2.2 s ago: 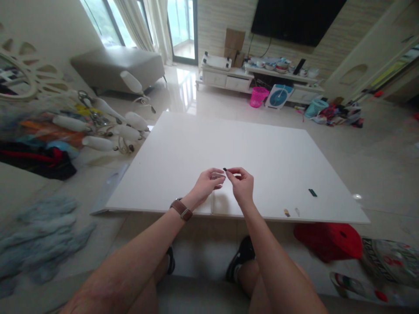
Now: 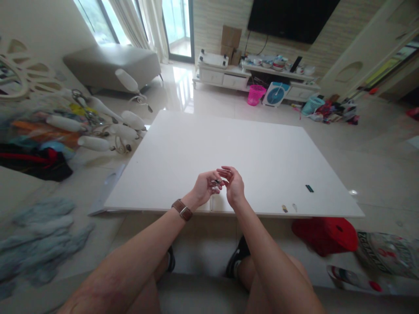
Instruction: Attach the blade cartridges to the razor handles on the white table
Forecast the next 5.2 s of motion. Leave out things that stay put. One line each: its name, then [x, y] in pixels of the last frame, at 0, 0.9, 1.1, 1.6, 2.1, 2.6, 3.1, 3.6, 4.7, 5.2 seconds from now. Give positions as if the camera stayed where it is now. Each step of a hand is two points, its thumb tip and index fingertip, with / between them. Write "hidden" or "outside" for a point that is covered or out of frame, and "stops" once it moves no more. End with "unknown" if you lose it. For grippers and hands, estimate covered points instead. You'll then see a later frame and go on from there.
small black cap-like cartridge: [216, 181] [225, 187] [225, 188] [241, 211] outside hidden hidden hidden [220, 205] [232, 215]
small black cap-like cartridge: [308, 188] [308, 188] [308, 191] [314, 215] hidden hidden hidden hidden [260, 212] [277, 215]
left hand: [218, 179]/[220, 180] [225, 185]/[227, 186] [225, 185]/[228, 186] [242, 208]/[245, 210] outside unknown
right hand: [231, 168]/[223, 169] [306, 196]/[304, 190] [308, 196]/[307, 192] [305, 206]/[303, 208] outside unknown

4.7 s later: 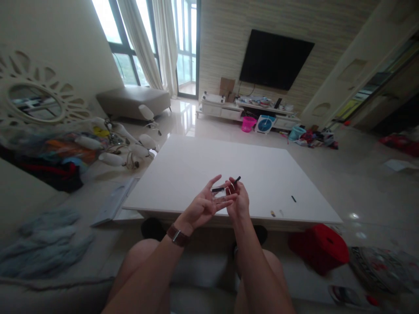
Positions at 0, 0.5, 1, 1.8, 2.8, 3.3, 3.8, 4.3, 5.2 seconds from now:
small black cap-like cartridge: [218, 189] [225, 194] [227, 197] [219, 192] [216, 194] [216, 194] [214, 193] stops
left hand: [214, 214]/[222, 175] [220, 219]/[226, 179] [226, 214]/[215, 216] [217, 210]/[210, 210] [213, 210]/[206, 209] [212, 209]/[205, 209] [211, 208]/[203, 208] stops

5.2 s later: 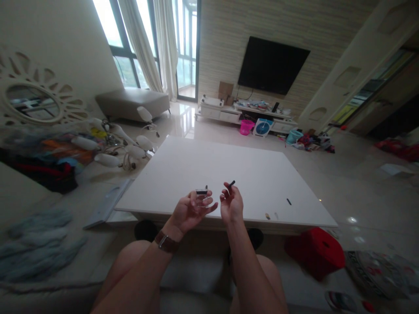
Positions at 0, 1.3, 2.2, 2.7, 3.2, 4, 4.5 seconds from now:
small black cap-like cartridge: [202, 193] [202, 193] [203, 193] [193, 187] [160, 195] [174, 211] [175, 212]
small black cap-like cartridge: [232, 184] [232, 183] [231, 184] [225, 185] [208, 186] [189, 187] [186, 198]
left hand: [199, 207]/[192, 207] [200, 207]/[193, 207] [200, 209]/[193, 207] [193, 202]/[185, 202] [168, 199]/[165, 196] [178, 221]/[178, 208] [171, 227]/[181, 206]
right hand: [231, 185]/[232, 187] [231, 185]/[232, 187] [230, 185]/[231, 188] [225, 185]/[226, 188] [207, 186]/[209, 191] [186, 191]/[192, 183] [184, 200]/[183, 200]

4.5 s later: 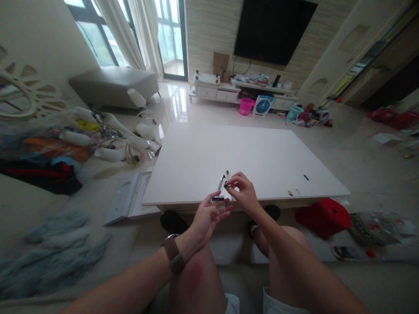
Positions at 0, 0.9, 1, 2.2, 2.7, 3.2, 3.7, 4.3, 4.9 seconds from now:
small black cap-like cartridge: [227, 184] [218, 192] [218, 193] [220, 204] [220, 205] [220, 204] [220, 205] stops
left hand: [221, 214]/[220, 193] [211, 195]/[218, 188] [211, 195]/[218, 188] [221, 204]/[222, 196] stops
right hand: [225, 186]/[225, 187] [219, 195]/[220, 190] [219, 196]/[220, 192] [224, 193]/[220, 191] [222, 195]/[218, 195] [222, 195]/[218, 195] [222, 196]/[218, 197] [219, 196]/[218, 201] [217, 197]/[216, 201]

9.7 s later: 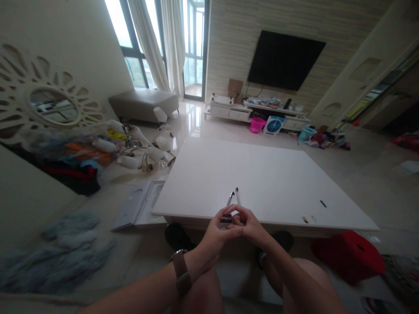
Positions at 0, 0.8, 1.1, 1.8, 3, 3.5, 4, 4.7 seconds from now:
left hand: [242, 230]/[234, 208] [242, 229]/[234, 208] [242, 229]/[234, 208] [242, 229]/[233, 208] [244, 232]/[225, 201] [241, 226]/[223, 201] [220, 209]/[221, 204] [235, 223]/[228, 204]
right hand: [227, 229]/[226, 217] [227, 228]/[226, 217] [226, 229]/[226, 217] [226, 229]/[226, 217] [231, 226]/[227, 207] [243, 204]/[246, 205] [247, 199]/[253, 205] [233, 216]/[228, 210]

